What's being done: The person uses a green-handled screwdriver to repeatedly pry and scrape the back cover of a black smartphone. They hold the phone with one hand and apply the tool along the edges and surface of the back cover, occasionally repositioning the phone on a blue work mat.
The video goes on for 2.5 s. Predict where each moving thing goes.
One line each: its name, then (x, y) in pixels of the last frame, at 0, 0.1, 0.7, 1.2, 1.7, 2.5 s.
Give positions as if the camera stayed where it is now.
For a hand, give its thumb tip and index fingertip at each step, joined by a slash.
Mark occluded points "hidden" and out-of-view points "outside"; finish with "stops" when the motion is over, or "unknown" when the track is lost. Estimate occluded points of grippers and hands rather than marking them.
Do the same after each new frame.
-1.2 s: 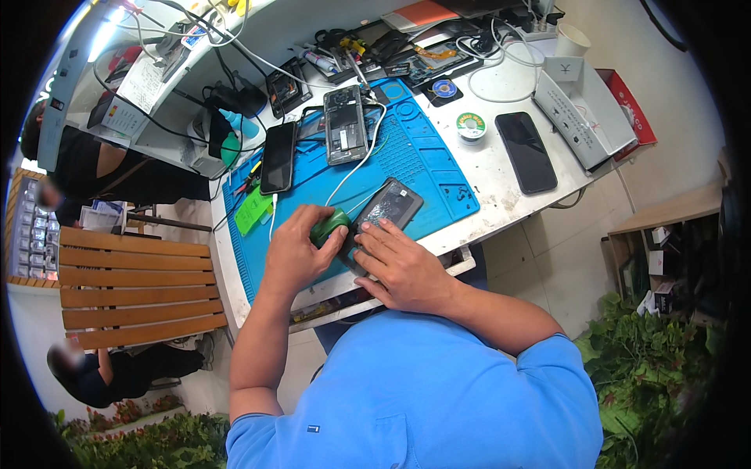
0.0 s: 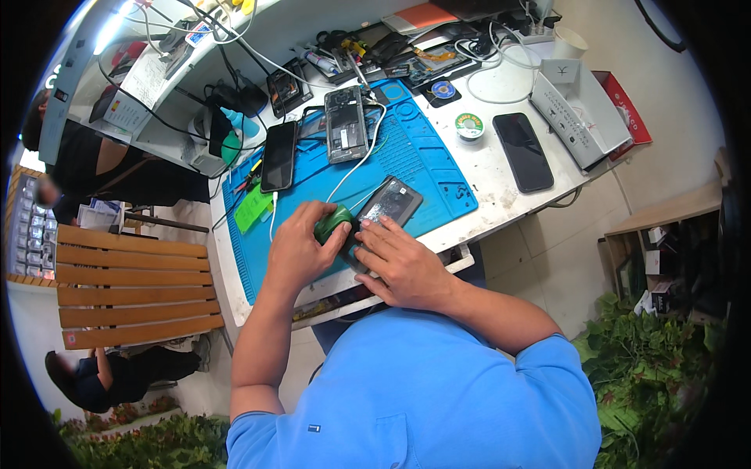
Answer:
green-handled screwdriver: (338, 223) (338, 222) (340, 222) (342, 221) (350, 217) (326, 270)
left hand: (346, 225)/(333, 210) (345, 225)/(333, 211) (348, 229)/(335, 211) (351, 226)/(338, 210) (359, 222)/(347, 205) (330, 287)/(322, 259)
right hand: (362, 280)/(358, 250) (362, 279)/(358, 249) (365, 274)/(358, 249) (366, 273)/(358, 249) (367, 273)/(358, 248) (391, 266)/(387, 250)

